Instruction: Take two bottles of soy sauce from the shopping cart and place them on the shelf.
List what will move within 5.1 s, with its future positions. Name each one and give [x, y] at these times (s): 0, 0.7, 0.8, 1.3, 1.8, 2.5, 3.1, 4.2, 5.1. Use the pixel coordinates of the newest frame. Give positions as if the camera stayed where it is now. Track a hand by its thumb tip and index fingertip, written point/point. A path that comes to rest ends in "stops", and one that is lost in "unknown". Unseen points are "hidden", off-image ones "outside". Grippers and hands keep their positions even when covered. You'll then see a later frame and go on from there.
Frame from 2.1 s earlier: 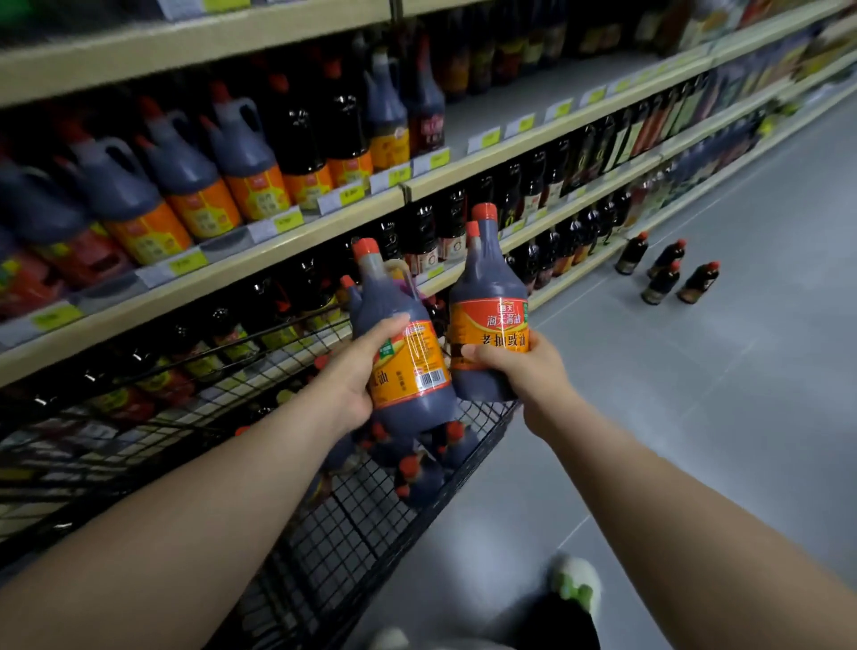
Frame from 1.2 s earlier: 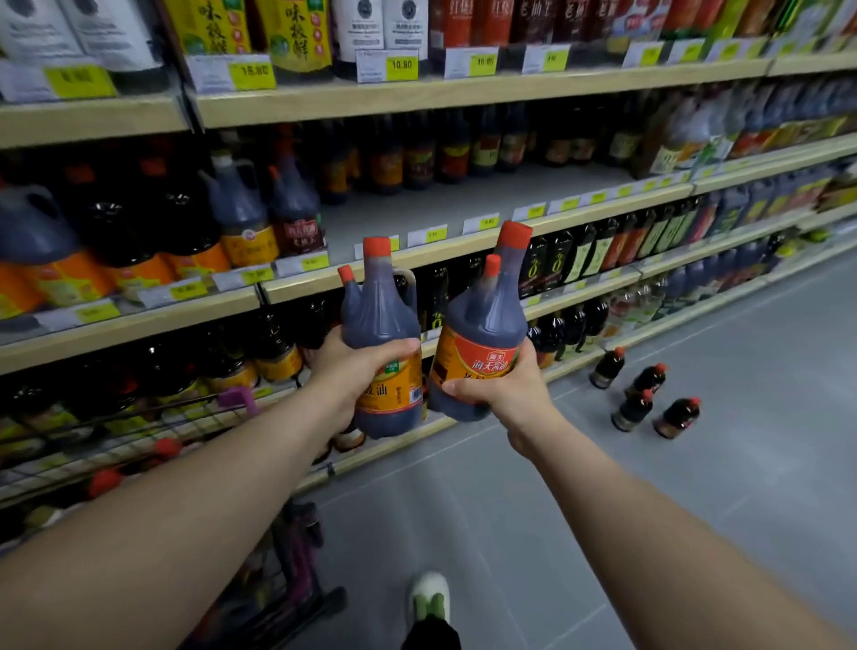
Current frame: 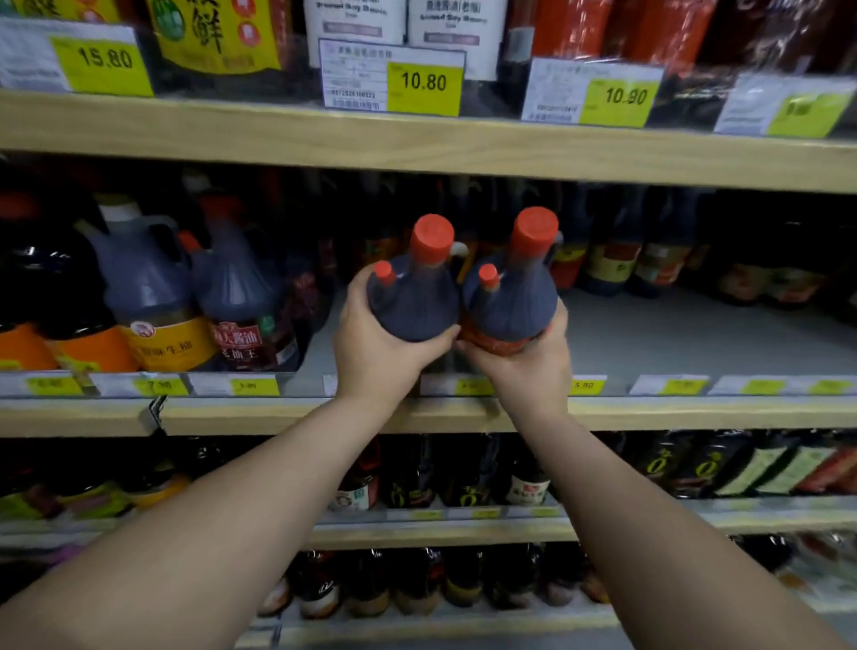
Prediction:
soy sauce bottle with orange label: [415, 295] [406, 295] [406, 297] [394, 296] [342, 269] [353, 260] [353, 260] [353, 260] hidden
soy sauce bottle with orange label: [510, 295] [506, 300] [504, 300] [504, 304] [504, 304] [504, 304] [432, 300] [328, 318] [328, 318]
left hand: [458, 326]/[389, 271] [447, 314]/[391, 281] [436, 325]/[377, 293] [377, 345]/[370, 326] [314, 335]/[317, 303] [476, 356]/[447, 312] [417, 353]/[403, 310] [228, 443]/[243, 419] unknown
right hand: [457, 341]/[531, 289] [467, 345]/[541, 312] [478, 357]/[534, 322] [410, 374]/[433, 309] [346, 355]/[380, 283] [536, 334]/[542, 326] [463, 303]/[455, 320] [326, 409]/[332, 401] unknown

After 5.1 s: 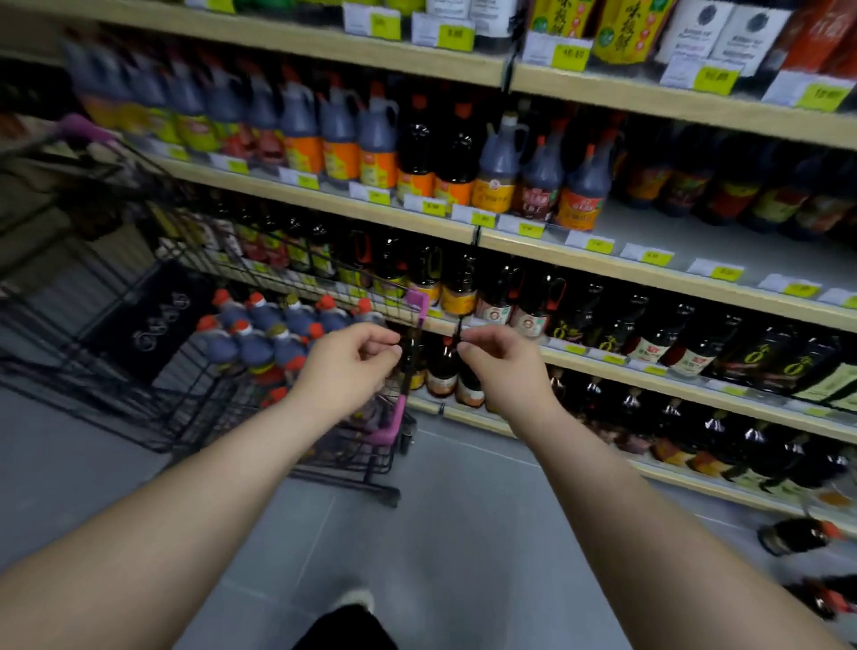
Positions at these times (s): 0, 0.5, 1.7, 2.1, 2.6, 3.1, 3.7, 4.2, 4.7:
soy sauce bottle with orange label: hidden [296, 426] [296, 426] [291, 424] [280, 363] [287, 332] [353, 329] [384, 368] [384, 373]
left hand: [396, 345]/[398, 339] [181, 348]/[188, 340] [222, 299]/[228, 299] [229, 318]/[236, 318] [241, 339]/[269, 320] [266, 321]/[296, 298] [335, 302]/[345, 301] [287, 356]/[292, 331] [312, 408]/[313, 384]
right hand: [462, 341]/[460, 336] [260, 338]/[264, 334] [262, 388]/[277, 386] [268, 401]/[274, 405] [272, 322]/[280, 323] [288, 268]/[301, 271] [284, 331]/[325, 324] [317, 354]/[358, 368] [324, 357]/[358, 369]

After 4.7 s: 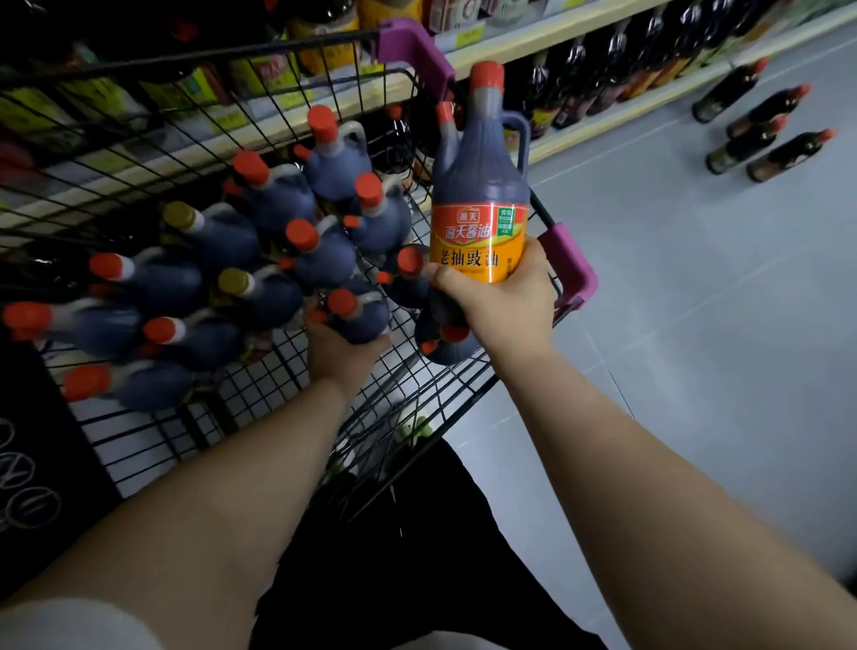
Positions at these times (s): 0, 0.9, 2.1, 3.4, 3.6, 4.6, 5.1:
soy sauce bottle with orange label: [479, 214] [424, 244] outside outside outside outside outside
soy sauce bottle with orange label: [356, 315] [304, 327] outside outside outside outside outside
left hand: [395, 336]/[349, 308] [345, 338]/[274, 294] outside outside outside outside outside
right hand: [430, 266]/[492, 239] [369, 310]/[441, 269] outside outside outside outside outside

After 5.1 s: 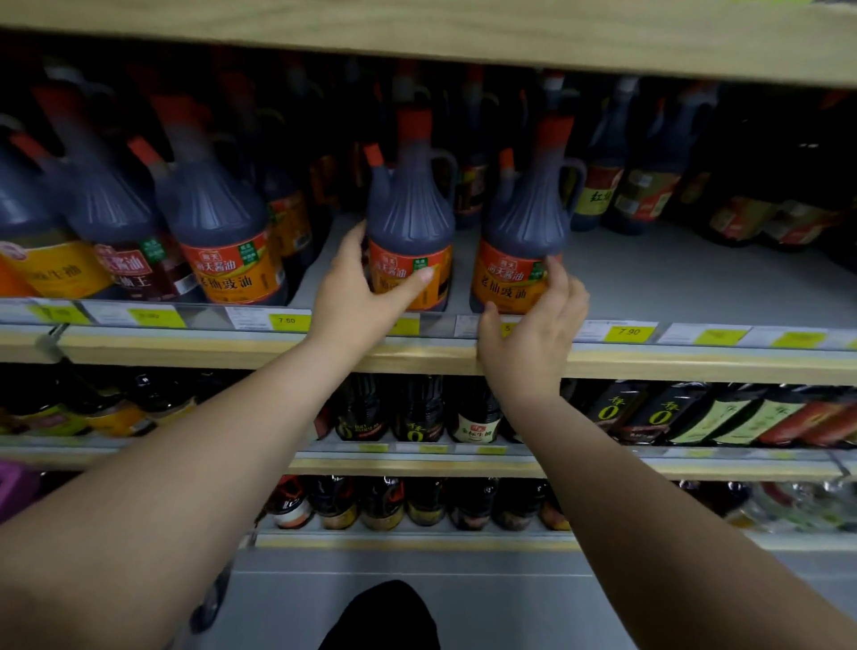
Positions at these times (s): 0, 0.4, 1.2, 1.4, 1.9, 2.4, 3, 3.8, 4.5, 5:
soy sauce bottle with orange label: [524, 235] [523, 235] [523, 235] [523, 235] [514, 235] [382, 231] [310, 226] [304, 240] stops
soy sauce bottle with orange label: [410, 230] [398, 224] [334, 191] [334, 191] [334, 191] [334, 191] [334, 191] [334, 191] hidden hidden
left hand: [430, 270]/[375, 218] [393, 283]/[366, 234] [349, 296]/[340, 260] [414, 308]/[403, 268] [497, 310]/[480, 245] [380, 304]/[350, 244] [303, 310]/[272, 253] outside unknown
right hand: [492, 305]/[544, 261] [425, 307]/[435, 266] [388, 288]/[391, 257] [491, 297]/[493, 288] [557, 239]/[545, 248] [424, 226]/[424, 245] [349, 222]/[352, 239] outside/[57, 609] unknown

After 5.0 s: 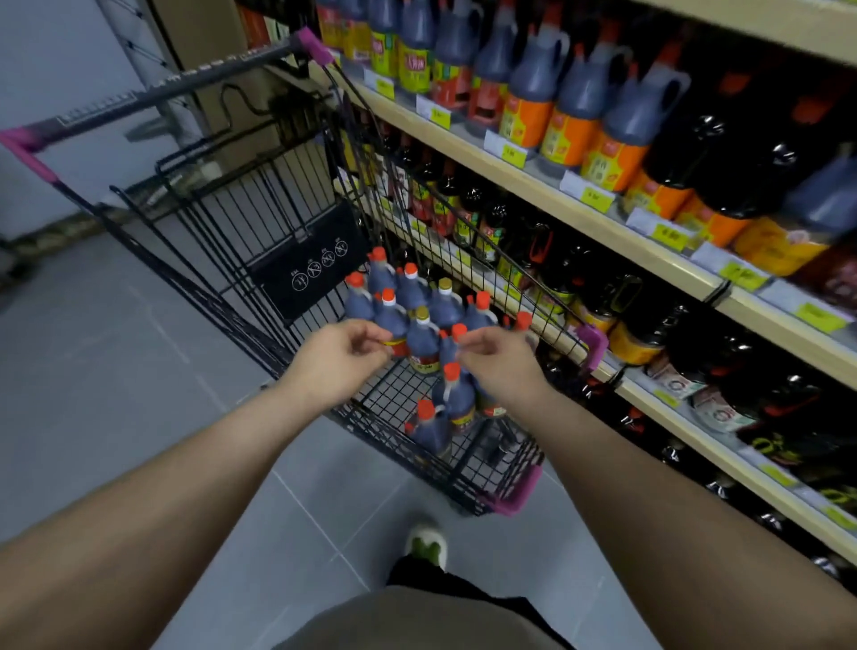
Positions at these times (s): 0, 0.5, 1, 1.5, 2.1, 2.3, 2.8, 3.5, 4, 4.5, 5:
soy sauce bottle with yellow and brown label: [430, 432] [430, 432] [424, 430] [459, 347] [454, 310] [472, 319] [515, 395] [518, 416] [519, 418] [543, 414] [735, 516]
soy sauce bottle with yellow and brown label: [455, 397] [455, 397] [455, 397] [455, 397] [455, 397] [455, 397] [455, 397] [455, 397] [457, 396] [467, 365] [626, 399]
left hand: [389, 350]/[393, 342] [382, 345]/[383, 339] [393, 351]/[396, 347] [448, 358]/[453, 321] [454, 316]/[475, 297] [469, 315]/[490, 310] [486, 360]/[487, 353] [451, 431]/[451, 386] [458, 422]/[458, 384] [472, 379]/[484, 353] [641, 410]/[648, 393]
right hand: [458, 351]/[460, 342] [423, 422]/[420, 409] [420, 419]/[422, 407] [460, 295]/[488, 306] [497, 258]/[532, 267] [435, 326]/[498, 334] [466, 372]/[522, 400] [478, 402]/[526, 425] [481, 402]/[524, 430] [505, 399]/[529, 417] [674, 489]/[714, 510]

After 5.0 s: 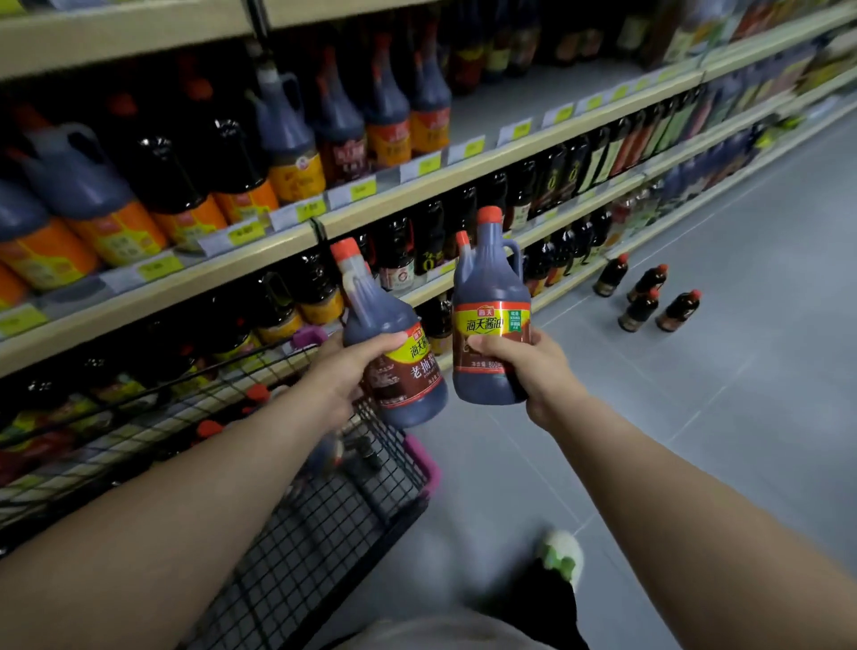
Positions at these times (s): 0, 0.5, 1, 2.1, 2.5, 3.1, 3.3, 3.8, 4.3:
soy sauce bottle with yellow and brown label: [490, 318] [664, 193] [633, 132] [556, 64] [534, 67] stops
soy sauce bottle with yellow and brown label: [391, 346] [590, 213] [585, 118] [530, 65] [514, 66] [506, 72] [490, 69] [464, 66] [469, 68]
left hand: [404, 339]/[391, 326] [591, 219]/[537, 209] [592, 150]/[537, 122] [542, 81]/[500, 57] [535, 66]/[480, 67] [497, 109]/[478, 92] [486, 111]/[467, 93] [472, 116]/[457, 99] [527, 106]/[504, 87]
right hand: [468, 347]/[484, 328] [647, 225]/[632, 210] [610, 165]/[616, 139] [541, 94]/[556, 59] [525, 96]/[538, 74] [510, 125]/[506, 101] [496, 119]/[490, 94] [477, 126]/[457, 99] [563, 79]/[558, 78]

